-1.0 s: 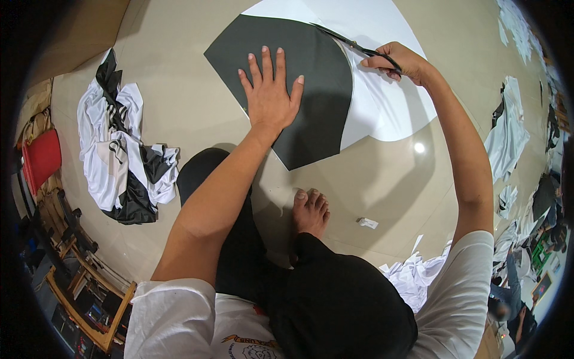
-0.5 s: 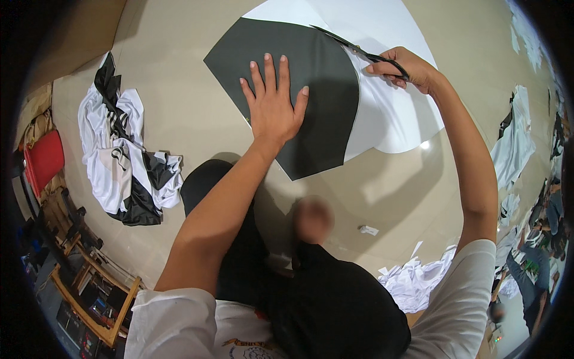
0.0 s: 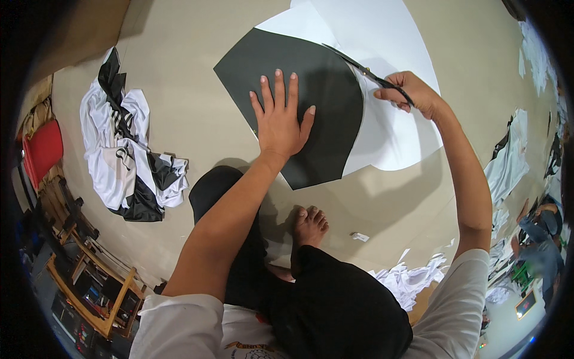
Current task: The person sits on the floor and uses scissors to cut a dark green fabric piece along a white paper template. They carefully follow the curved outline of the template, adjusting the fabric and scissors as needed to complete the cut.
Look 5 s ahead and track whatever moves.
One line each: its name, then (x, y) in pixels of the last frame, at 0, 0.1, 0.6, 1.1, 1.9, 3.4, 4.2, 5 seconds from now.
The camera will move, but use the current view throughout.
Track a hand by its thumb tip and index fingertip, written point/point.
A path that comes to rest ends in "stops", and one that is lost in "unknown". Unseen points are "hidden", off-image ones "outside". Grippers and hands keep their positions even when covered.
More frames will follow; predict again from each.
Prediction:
black tailor's scissors: (371, 75) (372, 75) (371, 77) (376, 78) (369, 70) (363, 62) (358, 58) (356, 56)
right hand: (376, 95)/(396, 99) (377, 97)/(397, 99) (378, 100)/(397, 101) (382, 99)/(401, 99) (377, 91)/(398, 92) (374, 83)/(393, 81) (368, 78)/(388, 77) (367, 78)/(387, 75)

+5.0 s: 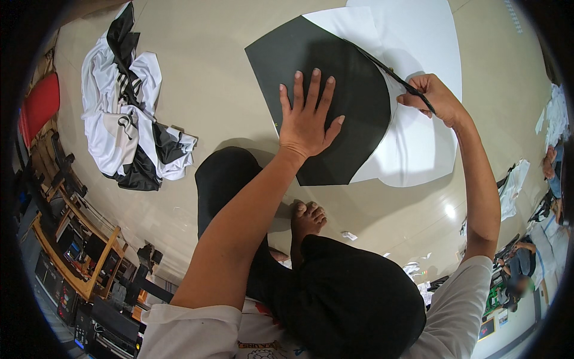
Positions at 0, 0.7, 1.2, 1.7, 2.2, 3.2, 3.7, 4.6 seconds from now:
black tailor's scissors: (395, 75) (389, 69) (387, 68) (384, 66) (383, 66) (378, 61) (377, 61) (372, 58)
right hand: (400, 100)/(419, 103) (391, 91)/(412, 97) (394, 92)/(418, 93) (388, 88)/(413, 92) (389, 89)/(414, 91) (384, 85)/(410, 87) (383, 85)/(409, 87) (375, 83)/(392, 85)

